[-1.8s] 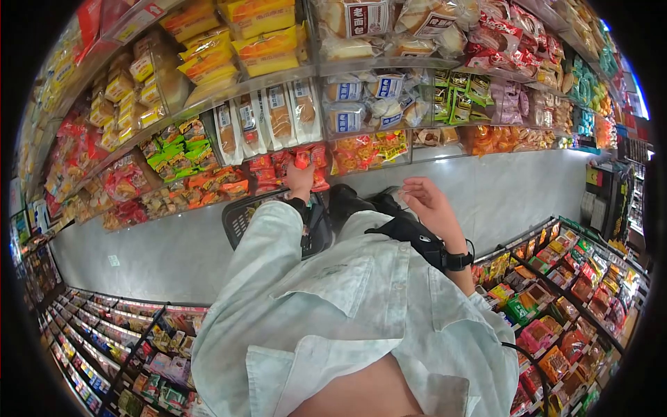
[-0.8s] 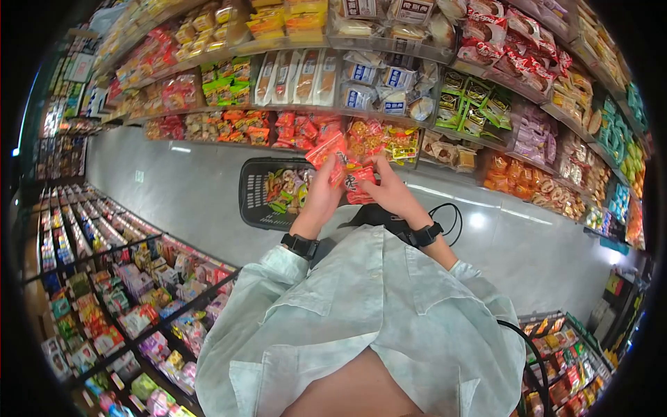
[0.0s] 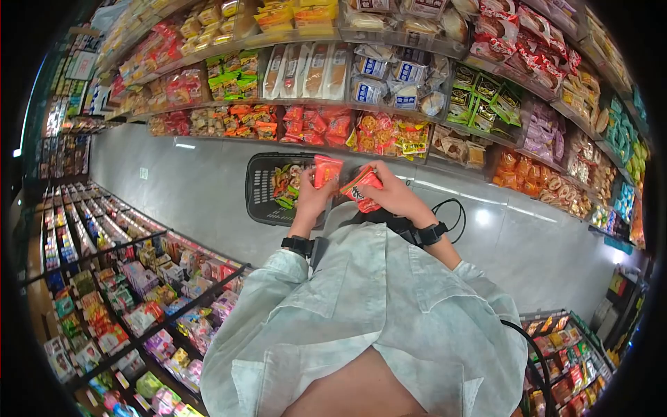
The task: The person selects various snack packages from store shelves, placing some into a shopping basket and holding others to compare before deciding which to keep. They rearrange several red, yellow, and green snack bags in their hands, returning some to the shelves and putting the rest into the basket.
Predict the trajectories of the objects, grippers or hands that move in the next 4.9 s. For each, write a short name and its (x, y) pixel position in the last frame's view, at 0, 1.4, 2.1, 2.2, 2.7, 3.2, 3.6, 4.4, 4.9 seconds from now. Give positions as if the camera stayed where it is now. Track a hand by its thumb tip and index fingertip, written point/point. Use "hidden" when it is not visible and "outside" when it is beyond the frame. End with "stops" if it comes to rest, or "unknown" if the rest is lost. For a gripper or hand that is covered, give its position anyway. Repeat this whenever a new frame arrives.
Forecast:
red snack packet: (326, 171) (299, 115) hidden hidden hidden hidden hidden hidden hidden
red snack packet: (363, 188) (372, 178) (367, 160) (362, 161) (359, 167) (355, 159) (304, 143) (292, 131) (291, 131)
left hand: (333, 179)/(326, 174) (314, 107)/(314, 107) (329, 128)/(337, 130) (340, 139)/(349, 143) (338, 151)/(343, 157) (339, 156)/(349, 149) (297, 139)/(296, 140) (290, 134)/(281, 125) (301, 166)/(301, 164)
right hand: (362, 189)/(365, 173) (364, 165)/(375, 158) (356, 161)/(373, 134) (353, 167)/(367, 135) (360, 178)/(368, 155) (352, 167)/(359, 146) (354, 164)/(358, 153) (347, 166)/(351, 158) (477, 167)/(480, 159)

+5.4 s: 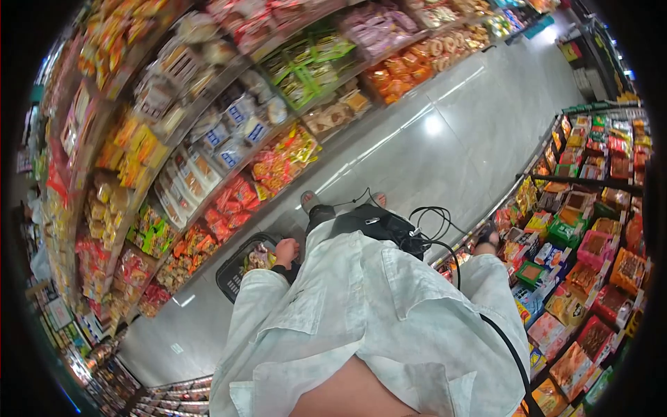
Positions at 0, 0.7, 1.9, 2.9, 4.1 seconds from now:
left hand: (294, 240)/(297, 240) (366, 162)/(366, 165) (497, 81)/(493, 83) (519, 129)/(517, 131) (506, 219)/(502, 218)
right hand: (492, 222)/(488, 224) (576, 242)/(571, 246) (550, 149)/(548, 148) (542, 79)/(539, 77) (491, 96)/(490, 97)

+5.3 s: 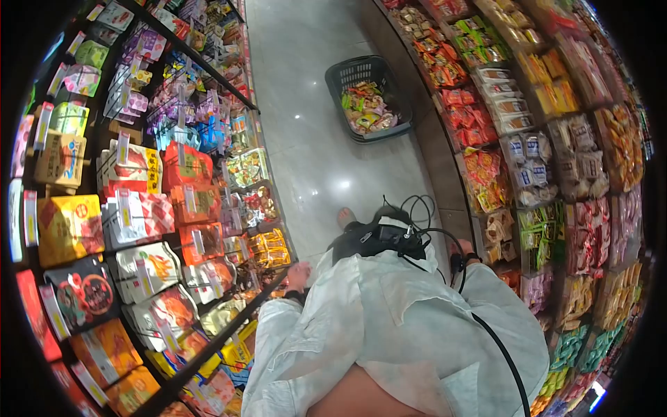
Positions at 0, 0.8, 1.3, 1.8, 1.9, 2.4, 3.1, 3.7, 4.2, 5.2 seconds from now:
left hand: (307, 269)/(308, 263) (252, 181)/(254, 182) (236, 101)/(236, 103) (237, 48)/(236, 51) (238, 41)/(236, 45) (275, 4)/(274, 5) outside outside outside outside
right hand: (449, 246)/(449, 246) (361, 80)/(361, 84) (357, 86)/(362, 88) (330, 50)/(332, 52) (330, 37)/(331, 40) (332, 38)/(327, 39) (284, 29)/(281, 32) (353, 74)/(352, 76) (372, 90)/(380, 92) (367, 85)/(376, 92)

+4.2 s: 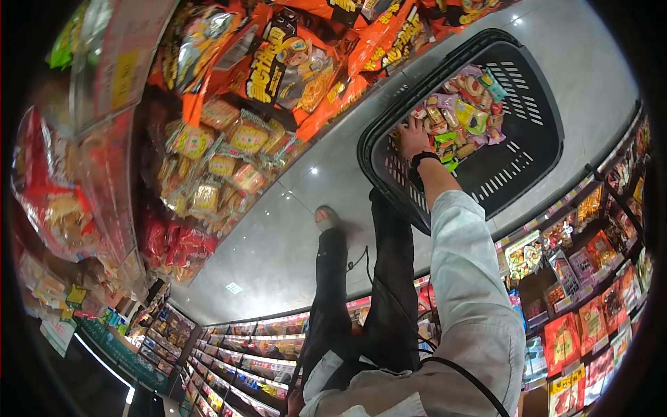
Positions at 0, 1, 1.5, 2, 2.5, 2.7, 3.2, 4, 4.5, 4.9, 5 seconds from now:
green snack bag: hidden hidden (437, 149) outside outside outside outside outside outside outside outside
flat yellow snack packet: hidden hidden (415, 177) outside outside outside outside outside outside outside outside
left hand: (304, 393)/(303, 389) (308, 391)/(308, 387) (306, 391)/(307, 386) (257, 384)/(254, 372) outside outside outside outside outside outside outside
right hand: (403, 141)/(397, 123) (396, 155)/(400, 130) (423, 166)/(443, 143) outside outside outside outside outside outside outside outside

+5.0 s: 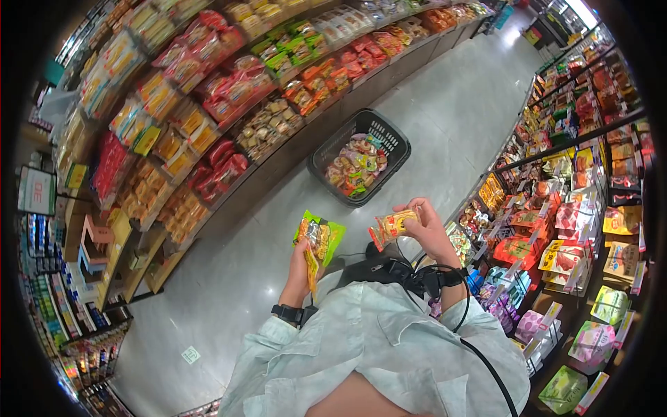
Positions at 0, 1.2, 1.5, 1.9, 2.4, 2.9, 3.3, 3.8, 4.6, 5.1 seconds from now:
green snack bag: (322, 236) (488, 125) (504, 96) (515, 78) (527, 53) (519, 26) (513, 19) (508, 12) (486, 0) (496, 5)
flat yellow snack packet: (311, 263) (484, 142) (497, 101) (508, 73) (520, 46) (513, 21) (509, 16) (507, 10) (490, 2) (502, 8)
small gold and red biscuit packet: (395, 227) (524, 136) (528, 105) (529, 78) (535, 53) (524, 29) (522, 24) (518, 17) outside outside
small gold and red biscuit packet: (400, 219) (525, 132) (530, 103) (530, 77) (531, 49) (520, 24) (510, 15) (504, 6) outside (486, 1)
left hand: (303, 236)/(321, 243) (488, 129)/(484, 123) (501, 94)/(499, 92) (510, 68)/(512, 74) (522, 43)/(528, 54) (516, 20)/(518, 25) (507, 12)/(509, 15) (502, 5)/(503, 8) outside (493, 4)/(494, 4)
right hand: (406, 221)/(408, 207) (531, 133)/(530, 131) (536, 104)/(534, 103) (535, 80)/(533, 78) (537, 56)/(536, 52) (526, 31)/(525, 27) (524, 25)/(523, 23) (519, 17)/(519, 17) outside outside

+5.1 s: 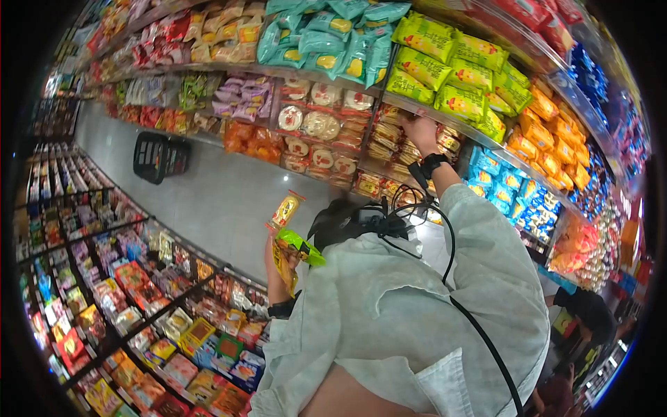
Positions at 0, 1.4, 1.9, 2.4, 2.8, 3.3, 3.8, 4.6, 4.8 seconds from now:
green snack bag: (300, 247) (313, 238) (317, 253) (317, 243) (319, 207) (343, 207) (318, 223) (207, 247) (194, 242)
flat yellow snack packet: (283, 267) (289, 244) (297, 267) (297, 258) (296, 234) (312, 243) (306, 260) (221, 284) (213, 281)
small gold and red biscuit packet: (287, 210) (377, 156) (409, 133) (417, 138) hidden hidden hidden hidden hidden
left hand: (271, 232)/(284, 236) (306, 206)/(319, 217) (298, 227)/(314, 232) (291, 215)/(310, 222) (287, 194)/(310, 200) (313, 197)/(327, 204) (293, 223)/(305, 222) (207, 260)/(217, 257) (199, 259)/(208, 251)
right hand: (398, 117)/(413, 112) (388, 165)/(390, 154) (407, 139)/(407, 130) (410, 142)/(413, 133) (373, 182)/(372, 171) (352, 208)/(351, 197) (324, 220)/(318, 206) (206, 249)/(197, 233) (192, 242)/(187, 232)

